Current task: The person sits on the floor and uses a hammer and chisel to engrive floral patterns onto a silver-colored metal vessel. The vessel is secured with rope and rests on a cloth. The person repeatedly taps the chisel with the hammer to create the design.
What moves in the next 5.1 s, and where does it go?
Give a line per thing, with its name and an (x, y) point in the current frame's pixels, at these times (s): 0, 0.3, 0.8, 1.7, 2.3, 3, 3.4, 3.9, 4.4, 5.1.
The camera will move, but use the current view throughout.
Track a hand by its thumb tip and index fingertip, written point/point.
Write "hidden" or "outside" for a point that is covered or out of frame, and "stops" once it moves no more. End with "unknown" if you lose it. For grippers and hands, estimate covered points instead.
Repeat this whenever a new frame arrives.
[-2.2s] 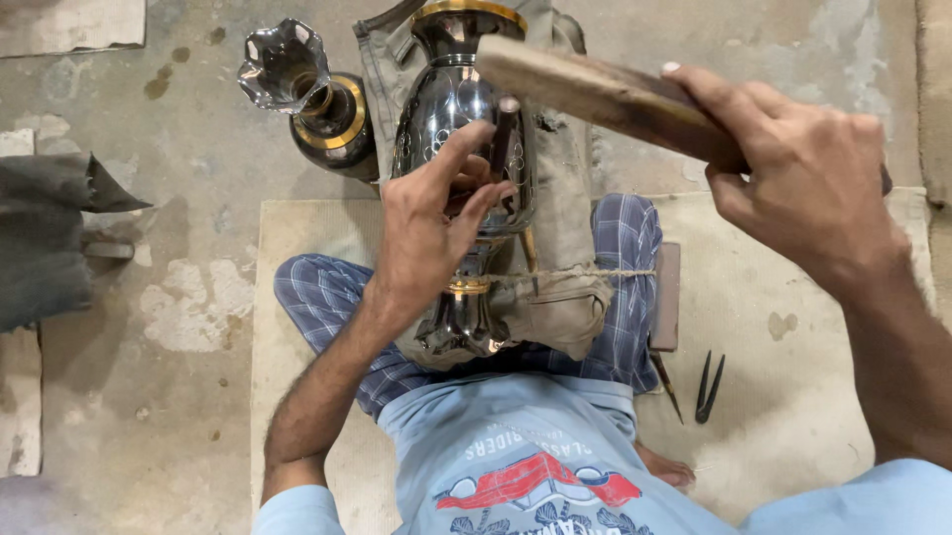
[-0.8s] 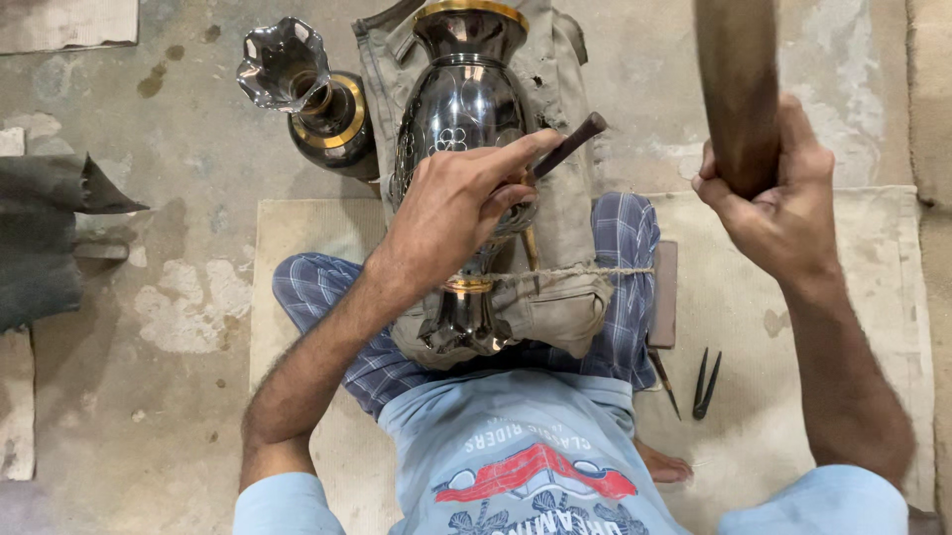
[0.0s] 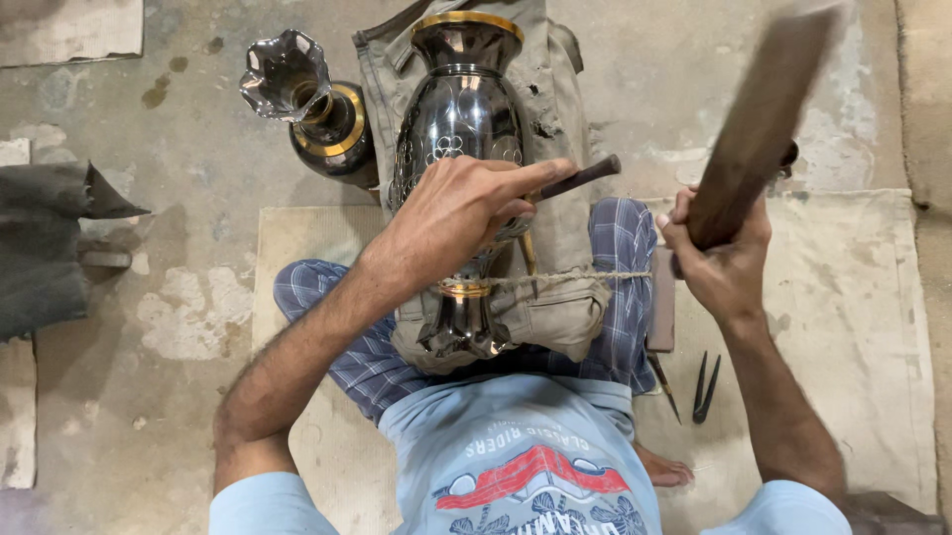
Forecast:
wooden mallet stick: (751, 131) (731, 159) (657, 208) (669, 255) (726, 236) (705, 203) (663, 200) (651, 127) (607, 77) (597, 68)
dark metal chisel: (573, 181) (577, 198) (577, 209) (582, 227) (586, 207) (586, 194) (585, 185) (562, 143) (526, 130) (495, 145)
left hand: (522, 210)/(569, 160) (499, 217)/(573, 175) (527, 221)/(579, 186) (536, 232)/(590, 212) (537, 214)/(586, 182) (537, 214)/(583, 178) (540, 207)/(581, 168) (528, 190)/(548, 132) (513, 182)/(511, 124) (511, 191)/(486, 139)
right hand: (667, 219)/(691, 187) (669, 225)/(692, 197) (658, 243)/(677, 220) (617, 287)/(634, 285) (629, 287)/(648, 281) (646, 282)/(683, 248) (664, 273)/(700, 220) (692, 195)/(710, 118) (696, 122)/(665, 9) (700, 104)/(655, 12)

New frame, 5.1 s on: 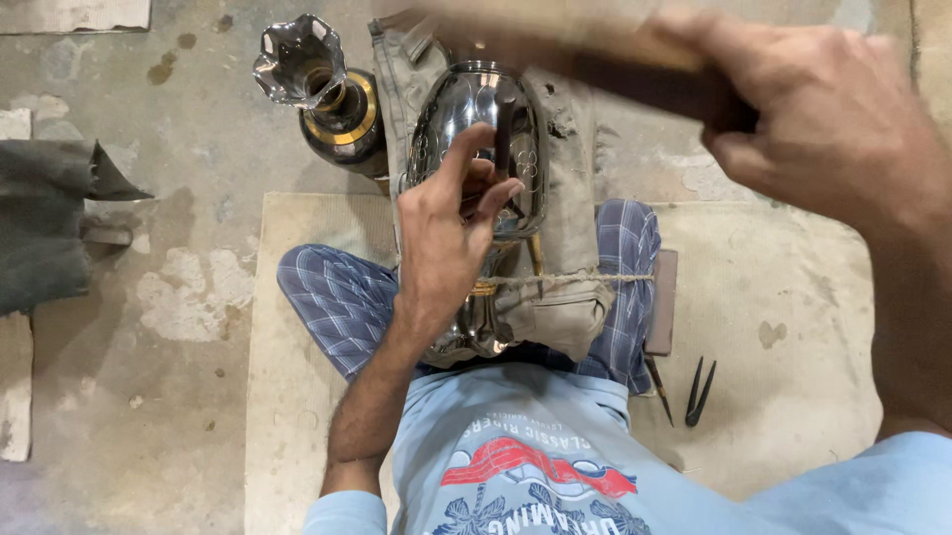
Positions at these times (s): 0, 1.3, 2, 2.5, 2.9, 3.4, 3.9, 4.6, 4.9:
wooden mallet stick: (610, 67) (634, 74) (650, 102) (647, 120) (754, 119) (669, 146) (609, 195) (746, 158) (708, 123)
dark metal chisel: (503, 140) (518, 136) (550, 133) (570, 149) (574, 161) (571, 144) (587, 171) (587, 168) (570, 136)
left hand: (516, 186)/(494, 133) (519, 185)/(509, 130) (530, 188)/(535, 123) (536, 194)/(555, 136) (539, 205)/(567, 140) (536, 194)/(566, 129) (538, 194)/(585, 154) (538, 193)/(579, 148) (534, 183)/(556, 127)
right hand: (711, 109)/(672, 13) (716, 106)/(670, 17) (702, 150)/(702, 86) (688, 184)/(704, 128) (695, 200)/(717, 154) (687, 222)/(700, 167) (632, 260)/(645, 191) (657, 235)/(701, 180) (683, 202)/(714, 137)

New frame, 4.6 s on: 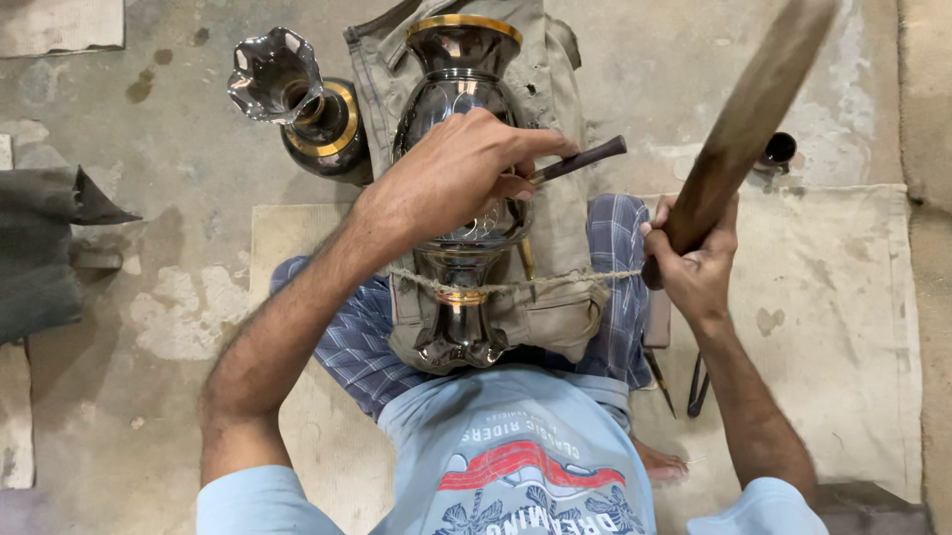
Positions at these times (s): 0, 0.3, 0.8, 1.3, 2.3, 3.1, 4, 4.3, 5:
wooden mallet stick: (736, 141) (697, 109) (719, 38) (705, 9) (601, 65) (578, 78) (663, 30) (713, 40) (705, 57)
dark metal chisel: (577, 160) (558, 130) (525, 108) (502, 116) (492, 140) (477, 154) (503, 113) (509, 113) (518, 112)
left hand: (529, 188)/(568, 141) (524, 179)/(543, 121) (514, 169)/(514, 113) (513, 166)/(492, 105) (509, 174)/(477, 127) (502, 176)/(464, 137) (510, 171)/(493, 111) (511, 171)/(497, 111) (514, 172)/(506, 106)
right hand: (651, 223)/(693, 166) (675, 189)/(703, 122) (715, 101)/outside (707, 53)/outside (717, 73)/outside (704, 64)/(665, 1) (723, 75)/outside (722, 94)/(696, 6) (708, 124)/(687, 27)

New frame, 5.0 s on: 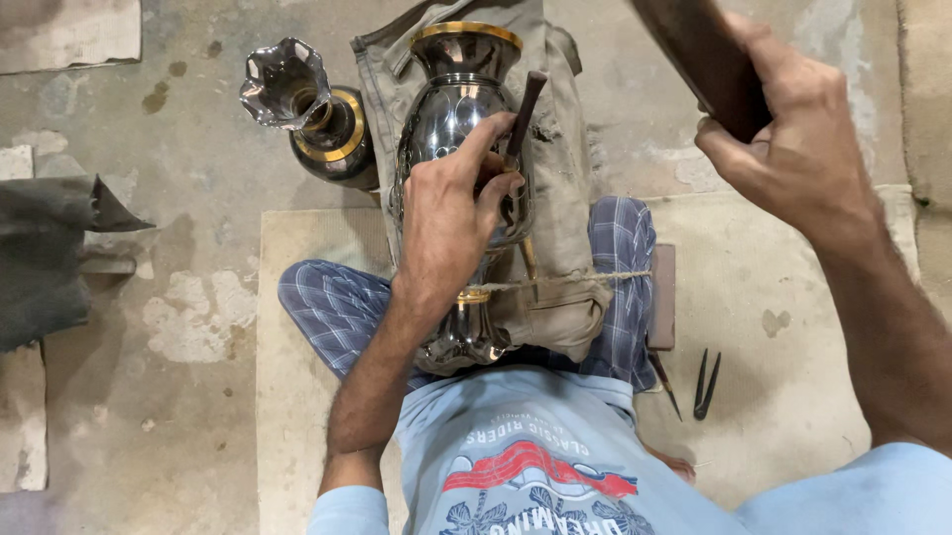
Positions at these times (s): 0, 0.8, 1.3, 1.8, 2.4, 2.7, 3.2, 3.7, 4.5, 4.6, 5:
wooden mallet stick: (707, 62) (719, 112) (723, 111) (727, 108) (752, 180) (670, 160) (626, 176) (694, 203) (651, 229) (610, 252) (694, 265)
dark metal chisel: (522, 119) hidden hidden hidden (503, 95) (566, 128) (587, 165) (597, 202) (599, 200) (598, 208) (593, 224)
left hand: (518, 178)/(510, 114) (552, 530)/(622, 532) (599, 532)/(645, 518) outside/(646, 528) (520, 131)/(513, 89) (548, 180)/(567, 101) (545, 202)/(587, 149) (548, 214)/(598, 182) (548, 212)/(600, 185) (547, 217)/(601, 190) (542, 225)/(600, 207)
right hand: (711, 129)/(688, 34) (716, 206)/(732, 140) (717, 206)/(734, 146) (716, 208)/(733, 148) (600, 226)/(641, 192) (549, 218)/(562, 210) (598, 248)/(617, 218) (642, 255)/(669, 242) (616, 276)/(641, 259) (608, 287)/(627, 249) (634, 274)/(666, 264)

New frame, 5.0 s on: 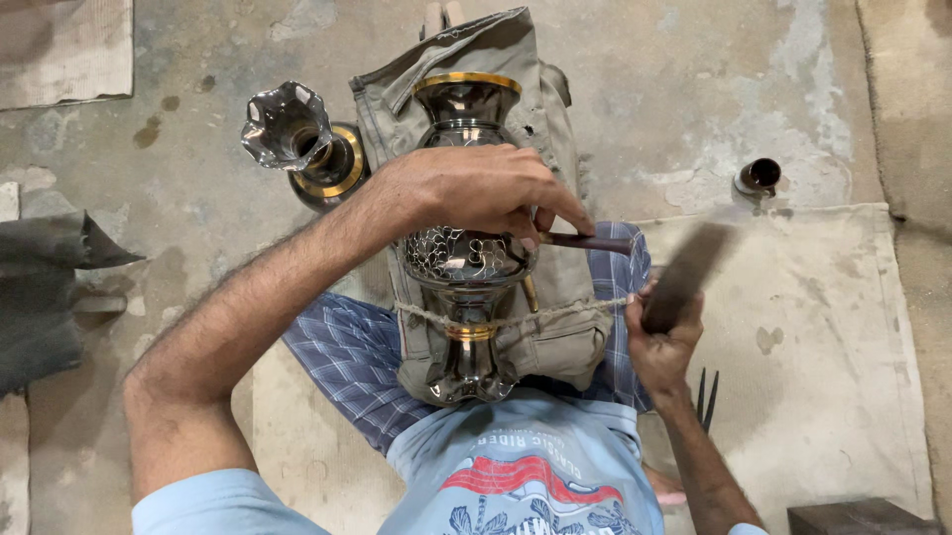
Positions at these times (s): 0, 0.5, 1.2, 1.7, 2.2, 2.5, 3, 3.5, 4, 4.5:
wooden mallet stick: (684, 279) (658, 243) (650, 139) (626, 93) (623, 91) (727, 103) (786, 164) (761, 185) (778, 210) (740, 327)
dark metal chisel: (585, 242) (589, 230) (566, 156) (523, 133) (528, 130) (562, 149) (592, 193) (583, 184) (589, 204) (589, 259)
left hand: (535, 245)/(591, 226) (539, 236)/(589, 212) (529, 194)/(554, 141) (515, 186)/(514, 130) (522, 190)/(519, 133) (532, 201)/(549, 137) (544, 215)/(581, 176) (548, 224)/(577, 172) (541, 233)/(584, 192) (535, 255)/(587, 230)
right hand: (627, 289)/(657, 279) (627, 283)/(651, 262) (679, 207)/(693, 140) (698, 132)/(675, 47) (703, 145)/(662, 58) (690, 179)/(713, 109) (684, 248)/(716, 207) (685, 262)/(716, 216) (674, 272)/(712, 232) (644, 292)/(677, 272)

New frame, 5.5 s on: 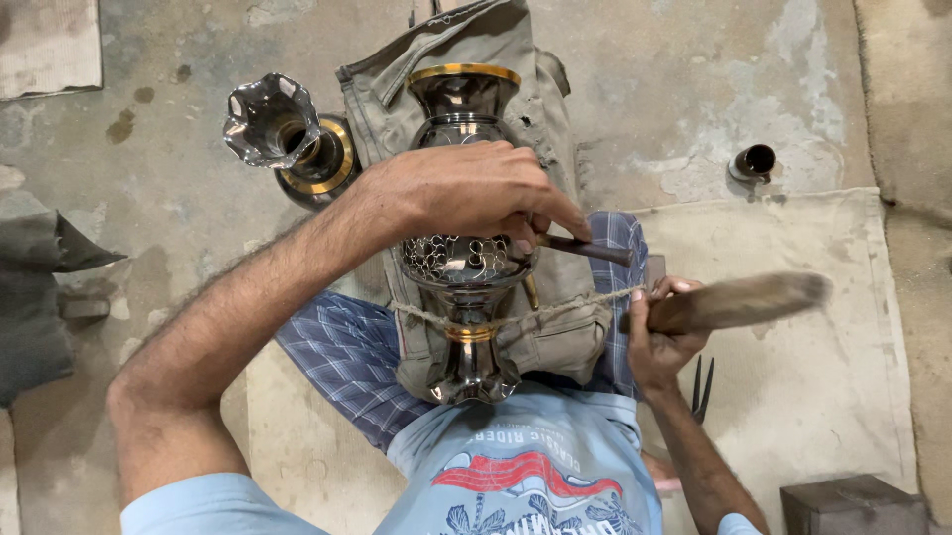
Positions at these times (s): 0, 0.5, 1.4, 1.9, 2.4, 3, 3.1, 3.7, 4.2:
wooden mallet stick: (732, 303) (731, 311) (700, 190) (732, 160) (690, 106) (639, 85) (665, 53) (745, 106) (768, 265)
dark metal chisel: (585, 248) (580, 255) (576, 186) (576, 188) (552, 150) (512, 133) (518, 135) (572, 172) (584, 233)
left hand: (532, 252)/(591, 231) (531, 252)/(586, 234) (529, 214)/(569, 170) (523, 214)/(562, 173) (522, 203)/(538, 143) (516, 196)/(505, 132) (516, 199)/(507, 135) (529, 216)/(560, 160) (532, 241)/(576, 209)
right hand: (635, 280)/(680, 267) (628, 278)/(647, 262) (654, 256)/(697, 209) (669, 239)/(699, 185) (689, 188)/(694, 125) (720, 135)/(676, 36) (709, 117)/(694, 14) (692, 195)/(721, 132) (665, 253)/(698, 237)

